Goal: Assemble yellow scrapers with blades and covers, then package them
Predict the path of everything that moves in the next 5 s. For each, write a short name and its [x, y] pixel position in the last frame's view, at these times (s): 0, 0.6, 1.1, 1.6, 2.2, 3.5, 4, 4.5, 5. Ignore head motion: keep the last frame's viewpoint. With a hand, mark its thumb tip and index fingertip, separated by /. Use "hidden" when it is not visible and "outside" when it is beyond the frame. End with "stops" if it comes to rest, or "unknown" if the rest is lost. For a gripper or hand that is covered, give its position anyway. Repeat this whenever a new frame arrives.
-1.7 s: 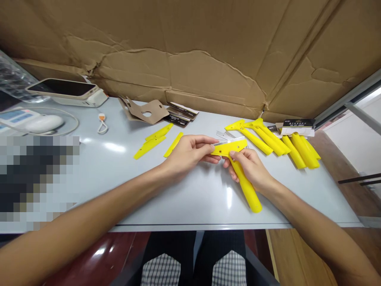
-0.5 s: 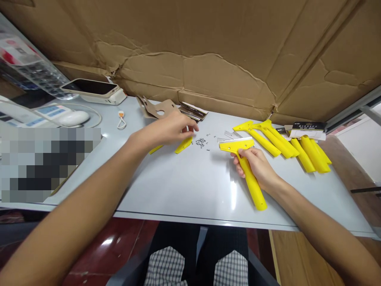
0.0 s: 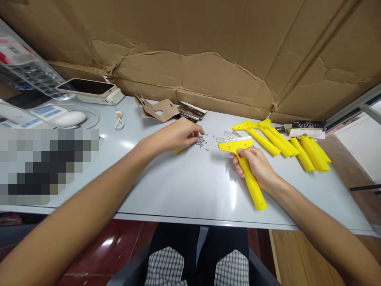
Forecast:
yellow scraper with blade: [246, 168] [245, 167] [245, 167] [245, 167] [244, 172] [244, 172] [246, 168] [239, 170] [229, 165]
small metal nut: hidden hidden hidden [218, 136] [227, 148] hidden [229, 146] hidden hidden
left hand: [197, 138]/[203, 139] [199, 136]/[204, 136] [203, 139]/[206, 143] [216, 137]/[217, 140] [224, 149]/[228, 150] [229, 151]/[224, 147] [226, 150]/[229, 145] [223, 153]/[233, 146] [232, 168]/[234, 145]
right hand: [235, 150]/[233, 157] [235, 150]/[233, 158] [234, 150]/[231, 156] [235, 150]/[232, 157] [231, 154]/[232, 167] [232, 154]/[233, 167] [236, 148]/[234, 158] [236, 149]/[233, 152] [234, 150]/[232, 149]

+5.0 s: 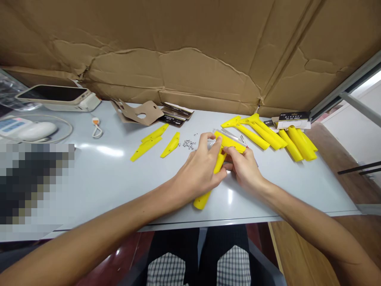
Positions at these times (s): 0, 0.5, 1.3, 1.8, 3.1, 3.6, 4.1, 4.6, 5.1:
yellow scraper with blade: [219, 164] [207, 161] [210, 161] [209, 170] [201, 172] [205, 165] stops
left hand: [222, 167]/[223, 143] [221, 158]/[224, 138] [219, 159]/[224, 140] [219, 144]/[218, 144] [216, 147]/[216, 155] [219, 162]/[218, 142] [216, 162]/[219, 155] [216, 160]/[219, 143] [216, 160]/[219, 143]
right hand: [223, 148]/[221, 148] [219, 148]/[213, 154] [224, 143]/[220, 155] [223, 147]/[222, 158] [217, 155]/[221, 149] [221, 149]/[225, 144] [222, 148]/[223, 145] [223, 149]/[227, 146] [231, 140]/[225, 144]

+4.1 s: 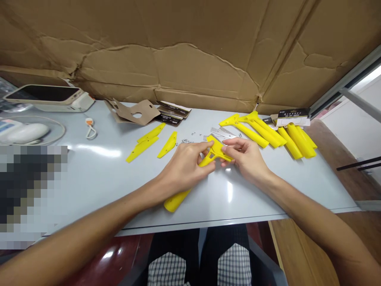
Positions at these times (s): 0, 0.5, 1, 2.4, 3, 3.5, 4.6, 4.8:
yellow scraper with blade: [202, 165] [205, 163] [203, 163] [177, 154] [192, 172] stops
left hand: [214, 161]/[217, 154] [214, 160]/[217, 141] [214, 160]/[217, 142] [197, 141]/[192, 140] [214, 161]/[207, 166] stops
right hand: [220, 147]/[221, 144] [221, 148]/[225, 145] [229, 138]/[223, 143] [210, 148]/[206, 152] [220, 151]/[221, 154] [222, 153]/[224, 158] [216, 153]/[225, 153] [212, 152]/[224, 152]

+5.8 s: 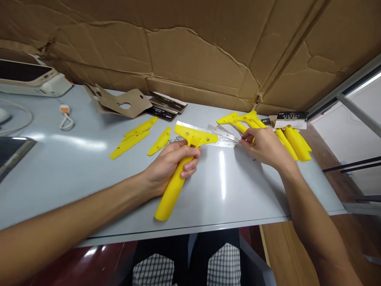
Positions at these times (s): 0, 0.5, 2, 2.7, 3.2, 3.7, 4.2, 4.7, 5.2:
yellow scraper with blade: [183, 166] [185, 167] [187, 173] stops
screwdriver with clear purple handle: [243, 145] [234, 146] [240, 148] [233, 150] [223, 149] [232, 149] [228, 149] [225, 145] [224, 144]
small metal screw: [208, 140] [209, 141] [213, 148] [211, 148] [206, 146] [211, 147] stops
left hand: [205, 152]/[197, 155] [206, 154]/[198, 157] [209, 160]/[203, 162] [212, 162]/[203, 160] [209, 160]/[203, 158] [207, 159]/[203, 158] [209, 160]/[203, 159] [205, 159]/[201, 159] [206, 158]/[202, 158]
right hand: [242, 141]/[243, 144] [232, 147]/[230, 150] [246, 152]/[236, 151] [243, 154]/[236, 157] [233, 155]/[225, 153] [242, 154]/[232, 151] [240, 157]/[229, 156] [240, 145]/[231, 152] [239, 144]/[231, 147]

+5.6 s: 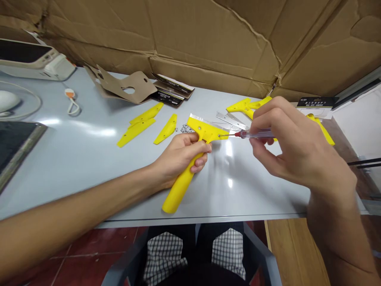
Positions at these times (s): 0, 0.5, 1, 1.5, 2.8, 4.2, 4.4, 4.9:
right hand: [252, 138]/[244, 138] [255, 139]/[250, 136] [254, 139]/[252, 135] [254, 139]/[257, 137] [252, 136]/[257, 134] [249, 142]/[255, 136] [252, 145]/[248, 138] [249, 142]/[248, 139]

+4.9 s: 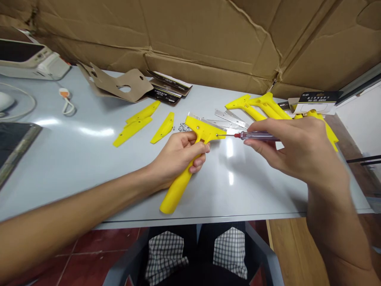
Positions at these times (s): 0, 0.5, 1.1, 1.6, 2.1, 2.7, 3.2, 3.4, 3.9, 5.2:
yellow scraper with blade: [190, 161] [190, 160] [194, 146] [195, 155] [201, 153] [202, 156] [220, 141] [223, 142] [223, 145] [221, 146]
screwdriver with clear purple handle: [247, 136] [247, 140] [264, 126] [263, 135] [255, 131] [263, 138] stops
left hand: [214, 149]/[209, 149] [213, 146]/[207, 148] [205, 126]/[201, 113] [217, 142]/[205, 120] [217, 140]/[207, 127] [220, 144]/[213, 137] [200, 121]/[198, 127] [182, 113]/[185, 113] [189, 120]/[196, 120] [188, 110]/[197, 103]
right hand: [248, 140]/[248, 137] [250, 143]/[238, 138] [267, 129]/[262, 131] [262, 137]/[261, 138] [256, 126]/[257, 128] [203, 157]/[211, 147] [213, 150]/[216, 138] [218, 147]/[223, 137] [218, 146]/[222, 138] [217, 149]/[220, 140]

